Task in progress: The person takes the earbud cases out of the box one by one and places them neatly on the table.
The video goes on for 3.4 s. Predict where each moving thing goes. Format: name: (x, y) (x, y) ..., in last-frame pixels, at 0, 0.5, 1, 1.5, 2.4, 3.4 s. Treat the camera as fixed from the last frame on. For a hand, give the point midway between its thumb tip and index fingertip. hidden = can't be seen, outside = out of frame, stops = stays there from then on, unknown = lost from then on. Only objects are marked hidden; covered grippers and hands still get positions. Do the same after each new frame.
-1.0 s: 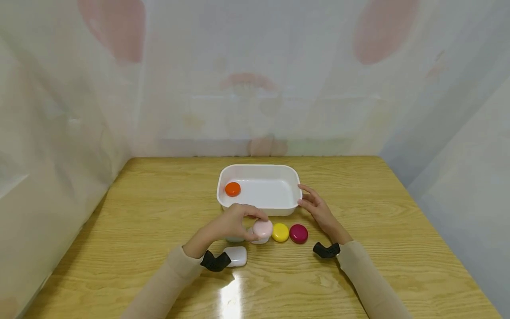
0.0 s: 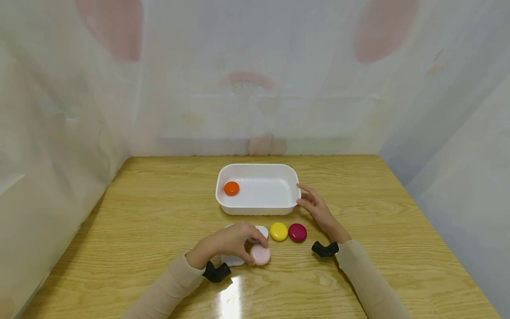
left hand: (259, 259) (258, 263) (256, 257) (257, 234) (249, 221) (236, 187)

